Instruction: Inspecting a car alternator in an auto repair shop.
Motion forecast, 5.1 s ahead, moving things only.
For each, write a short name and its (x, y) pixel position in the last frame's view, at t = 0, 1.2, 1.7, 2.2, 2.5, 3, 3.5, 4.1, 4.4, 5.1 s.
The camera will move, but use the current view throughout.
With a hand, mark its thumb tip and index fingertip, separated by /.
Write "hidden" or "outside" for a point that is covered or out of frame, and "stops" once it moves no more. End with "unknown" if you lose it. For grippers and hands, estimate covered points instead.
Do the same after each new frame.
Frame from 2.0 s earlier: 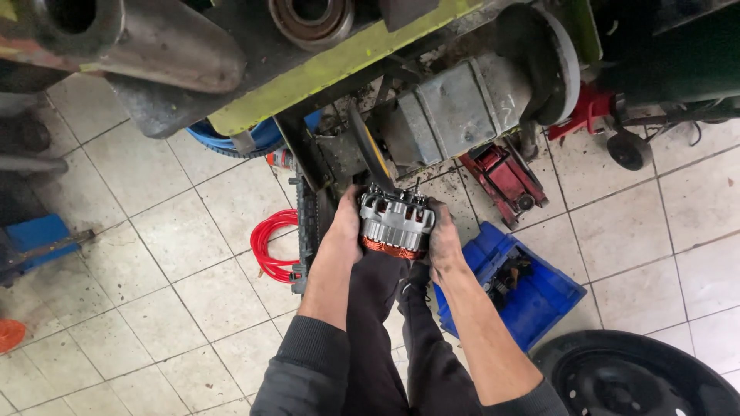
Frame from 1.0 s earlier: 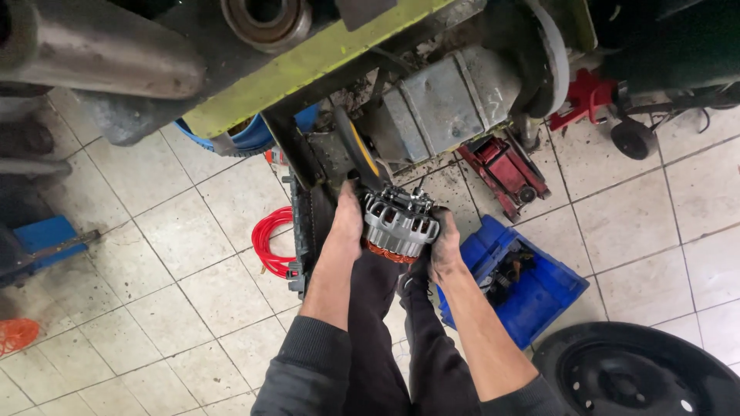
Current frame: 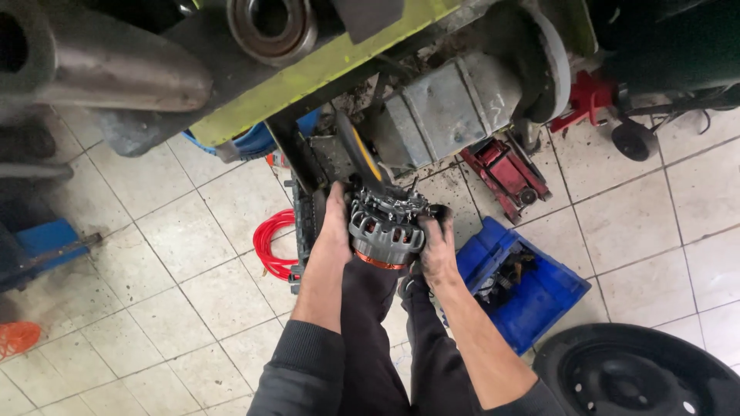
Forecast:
silver alternator housing with copper windings: (386, 228) (395, 233) (397, 238) (396, 233) (389, 229) (391, 228) (382, 233) (379, 233) (365, 235) (386, 220)
left hand: (339, 180)/(376, 183) (346, 183)/(372, 185) (357, 191)/(367, 189) (353, 204)/(363, 198) (341, 190)/(361, 187) (343, 190)/(363, 190) (339, 194)/(361, 190) (335, 199)/(355, 197) (320, 205)/(344, 199) unknown
right hand: (427, 217)/(427, 207) (435, 242)/(442, 214) (424, 257)/(443, 223) (442, 224)/(426, 208) (441, 213)/(424, 204) (438, 201)/(414, 199) (428, 201)/(411, 194) (424, 204)/(409, 198) (415, 205)/(407, 201) (431, 165)/(437, 178)

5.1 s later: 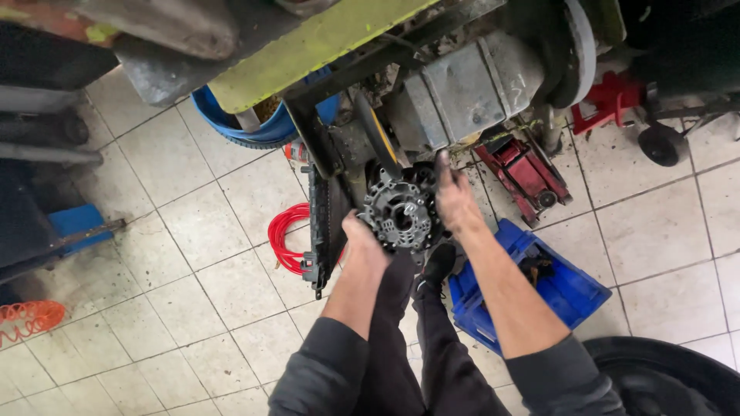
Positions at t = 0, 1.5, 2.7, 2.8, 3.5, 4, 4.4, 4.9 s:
silver alternator housing with copper windings: (399, 213) (402, 223) (406, 219) (406, 218) (402, 219) (409, 233) (414, 220) (419, 217)
right hand: (446, 158)/(451, 174) (437, 197)/(426, 176) (436, 173)/(429, 180) (436, 173)/(429, 182) (449, 174)/(427, 175) (421, 186)/(414, 185) (438, 177)/(424, 183) (441, 175)/(423, 181)

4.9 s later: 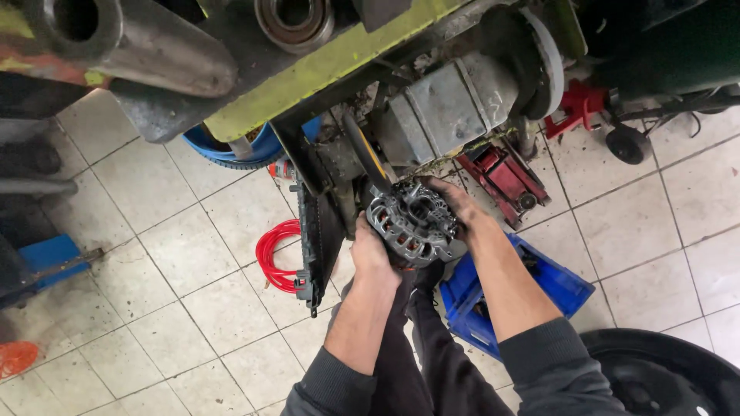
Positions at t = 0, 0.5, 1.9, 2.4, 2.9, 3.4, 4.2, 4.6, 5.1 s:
silver alternator housing with copper windings: (412, 224) (418, 221) (391, 225) (387, 222) (385, 226) (382, 224) (375, 224) (386, 233) (393, 228)
left hand: (364, 211)/(388, 201) (369, 194)/(389, 204) (345, 215)/(363, 201) (344, 210)/(361, 200) (336, 217)/(352, 205) (335, 219)/(351, 207) (331, 220)/(351, 203) (333, 219)/(354, 208) (349, 204)/(376, 202)
right hand: (429, 182)/(412, 189) (448, 194)/(427, 195) (419, 212)/(428, 189) (412, 206)/(423, 181) (420, 200)/(416, 179) (425, 195)/(408, 192) (427, 193)/(405, 189) (428, 220)/(419, 188) (427, 182)/(416, 181)

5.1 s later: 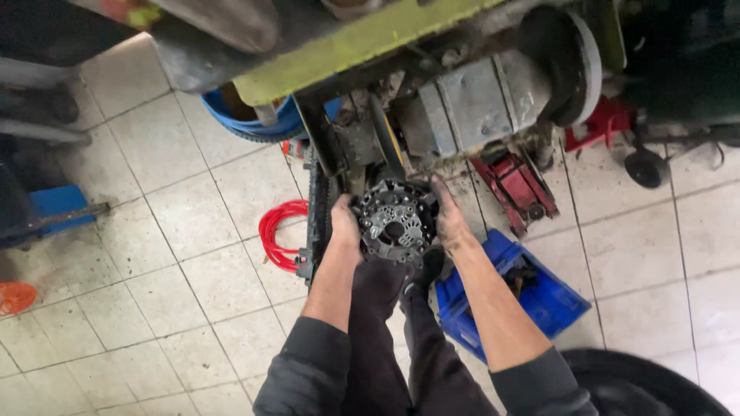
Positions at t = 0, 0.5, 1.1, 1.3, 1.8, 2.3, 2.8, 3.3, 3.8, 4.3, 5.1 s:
silver alternator housing with copper windings: (395, 222) (403, 218) (396, 229) (395, 224) (407, 221) (427, 224) (407, 224) (400, 232) (401, 221) (405, 218) (389, 218)
left hand: (355, 192)/(382, 193) (362, 186)/(393, 186) (356, 190)/(387, 191) (350, 189)/(385, 188) (360, 199)/(398, 190) (372, 214)/(406, 199) (358, 216)/(392, 199) (355, 216)/(392, 201) (352, 213)/(381, 201) (362, 195)/(384, 192) (343, 199)/(366, 188)
right hand: (436, 180)/(424, 177) (443, 178)/(441, 184) (448, 193)/(443, 183) (444, 195)/(436, 176) (451, 178)/(435, 180) (457, 180)/(442, 177) (443, 177)/(428, 176) (437, 196)/(429, 182) (443, 185)/(430, 181) (447, 202)/(439, 191) (436, 184)/(430, 175)

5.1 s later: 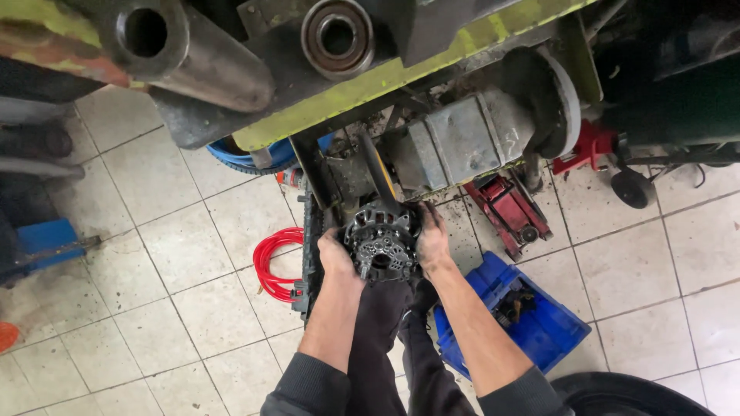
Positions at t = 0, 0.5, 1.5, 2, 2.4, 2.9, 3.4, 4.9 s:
silver alternator housing with copper windings: (382, 243) (384, 244) (409, 255) (410, 246) (414, 242) (409, 257) (401, 251) (410, 256)
left hand: (336, 227)/(359, 215) (347, 231)/(368, 220) (367, 222)/(395, 223) (369, 226)/(400, 220) (372, 227)/(403, 216) (373, 230)/(400, 228) (358, 226)/(386, 220) (370, 217)/(394, 220)
right hand: (426, 208)/(420, 199) (426, 204)/(418, 201) (443, 208)/(423, 207) (455, 194)/(433, 195) (439, 204)/(424, 202) (439, 228)/(431, 217) (435, 221)/(426, 214) (438, 205)/(435, 203)

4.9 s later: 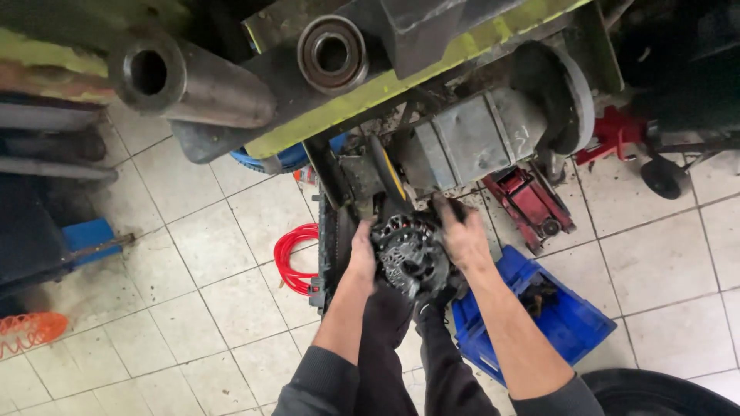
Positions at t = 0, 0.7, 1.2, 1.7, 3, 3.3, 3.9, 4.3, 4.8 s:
silver alternator housing with copper windings: (409, 255) (409, 242) (413, 242) (414, 240) (389, 244) (387, 242) (383, 245) (390, 240) (389, 247)
left hand: (369, 218)/(393, 219) (362, 211)/(397, 209) (367, 209)/(402, 208) (368, 208)/(404, 207) (346, 212)/(375, 209) (340, 212)/(371, 207) (343, 213)/(369, 209) (350, 226)/(364, 210) (338, 221)/(369, 209)
right hand: (435, 205)/(433, 202) (433, 205)/(420, 202) (440, 202)/(438, 203) (445, 200)/(430, 198) (430, 203)/(417, 200) (425, 201)/(417, 192) (428, 213)/(429, 207) (435, 237)/(431, 217) (439, 228)/(447, 223)

